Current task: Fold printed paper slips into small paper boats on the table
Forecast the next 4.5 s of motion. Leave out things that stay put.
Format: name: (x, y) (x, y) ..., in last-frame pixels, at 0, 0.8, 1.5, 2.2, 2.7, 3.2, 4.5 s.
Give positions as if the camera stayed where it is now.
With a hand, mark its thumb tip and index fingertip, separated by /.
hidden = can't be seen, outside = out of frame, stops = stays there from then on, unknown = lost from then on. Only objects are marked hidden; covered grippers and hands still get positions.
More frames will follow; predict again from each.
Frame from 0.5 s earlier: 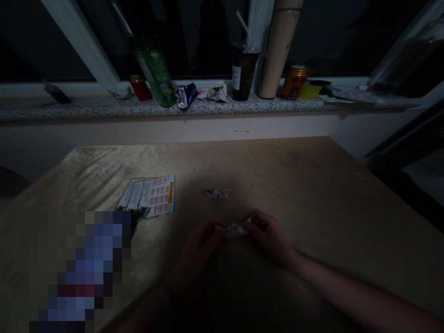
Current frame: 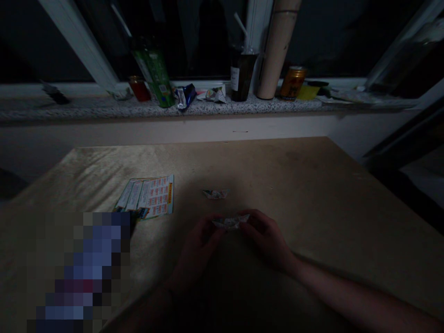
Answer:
small folded paper boat: (231, 222) (232, 223) (244, 207) (238, 192) stops
left hand: (222, 228)/(222, 218) (221, 230)/(222, 218) (224, 215)/(234, 209) (224, 195)/(231, 194) (225, 195)/(232, 191) (218, 212)/(227, 208) (163, 227)/(164, 204)
right hand: (241, 224)/(238, 217) (245, 220)/(241, 219) (258, 204)/(256, 206) (252, 190)/(251, 192) (252, 190)/(250, 191) (252, 196)/(252, 200) (169, 220)/(162, 208)

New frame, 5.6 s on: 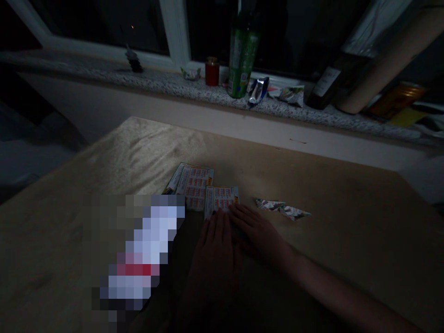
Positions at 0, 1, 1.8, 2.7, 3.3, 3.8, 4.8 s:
green and white printed paper slip: (221, 207) (268, 260) (306, 282) (313, 271) (295, 259) (297, 257) (297, 253)
left hand: (233, 243)/(228, 219) (277, 302)/(271, 255) (296, 324)/(300, 275) outside/(329, 290) outside/(307, 285) (303, 330)/(307, 276) (299, 319)/(306, 266)
right hand: (235, 236)/(225, 216) (282, 297)/(269, 266) (317, 332)/(304, 273) (312, 291)/(297, 259) (298, 257)/(291, 250) (297, 244)/(288, 233) (299, 242)/(288, 235)

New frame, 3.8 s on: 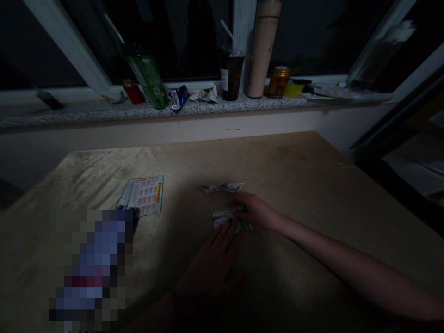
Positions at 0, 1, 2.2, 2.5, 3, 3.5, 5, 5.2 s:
left hand: (244, 273)/(245, 233) (243, 267)/(243, 227) (246, 266)/(242, 227) (238, 262)/(236, 232) (240, 262)/(236, 231) (242, 268)/(235, 232) (253, 272)/(242, 234) (252, 275)/(242, 235)
right hand: (237, 213)/(228, 207) (240, 211)/(229, 209) (250, 265)/(241, 230) (248, 265)/(241, 232) (240, 274)/(237, 233) (243, 271)/(236, 234) (250, 266)/(242, 237) (252, 266)/(242, 237)

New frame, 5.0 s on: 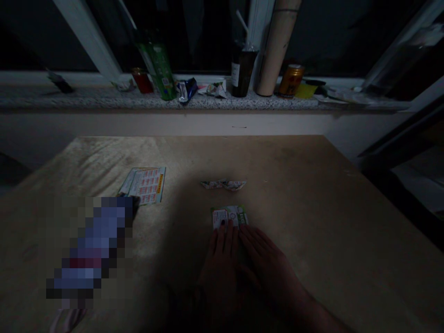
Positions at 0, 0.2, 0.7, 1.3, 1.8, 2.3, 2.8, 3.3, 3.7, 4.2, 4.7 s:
left hand: (245, 270)/(237, 232) (244, 273)/(238, 232) (239, 262)/(238, 227) (227, 248)/(237, 218) (228, 244)/(232, 217) (221, 234)/(228, 220) (221, 243)/(231, 218) (235, 281)/(252, 244) (229, 278)/(247, 240) (219, 231)/(218, 217) (219, 229)/(219, 211)
right hand: (243, 264)/(237, 234) (245, 264)/(237, 235) (242, 274)/(236, 242) (255, 243)/(242, 220) (242, 240)/(231, 213) (237, 242)/(228, 214) (238, 234)/(229, 215) (236, 221)/(230, 207) (238, 217)/(230, 207) (236, 221)/(230, 209) (232, 219)/(228, 210)

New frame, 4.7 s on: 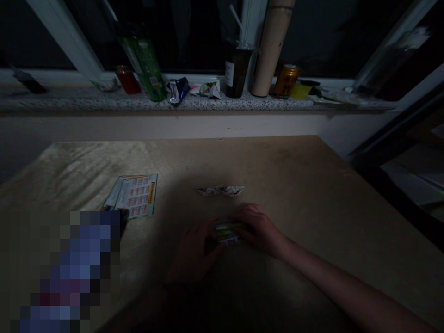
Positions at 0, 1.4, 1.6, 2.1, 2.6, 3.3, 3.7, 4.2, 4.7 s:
left hand: (220, 241)/(219, 221) (236, 277)/(234, 237) (238, 279)/(235, 237) (236, 279)/(236, 237) (236, 281)/(237, 236) (236, 282)/(237, 235) (237, 283)/(237, 234) (235, 282)/(235, 234) (231, 278)/(227, 236)
right hand: (234, 230)/(229, 220) (233, 222)/(234, 219) (233, 222)/(234, 218) (235, 221)/(233, 221) (234, 224)/(232, 222) (234, 224)/(231, 222) (234, 223)/(231, 221) (247, 276)/(236, 239) (246, 278)/(235, 239)

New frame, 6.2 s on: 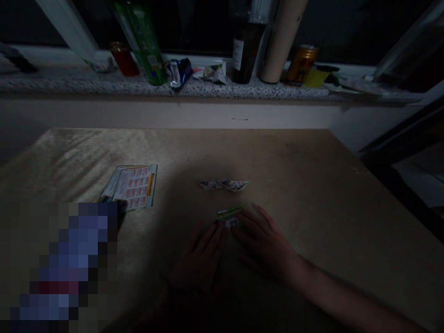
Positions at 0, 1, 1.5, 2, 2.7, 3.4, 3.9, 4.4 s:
left hand: (232, 274)/(229, 233) (246, 274)/(238, 229) (249, 280)/(238, 230) (236, 276)/(229, 231) (223, 267)/(228, 230) (223, 262)/(228, 226) (224, 268)/(230, 226) (226, 267)/(233, 226)
right hand: (241, 254)/(231, 230) (247, 240)/(242, 226) (250, 231)/(243, 227) (252, 234)/(242, 229) (255, 238)/(243, 229) (247, 252)/(234, 231) (246, 257)/(231, 231) (246, 258)/(231, 231)

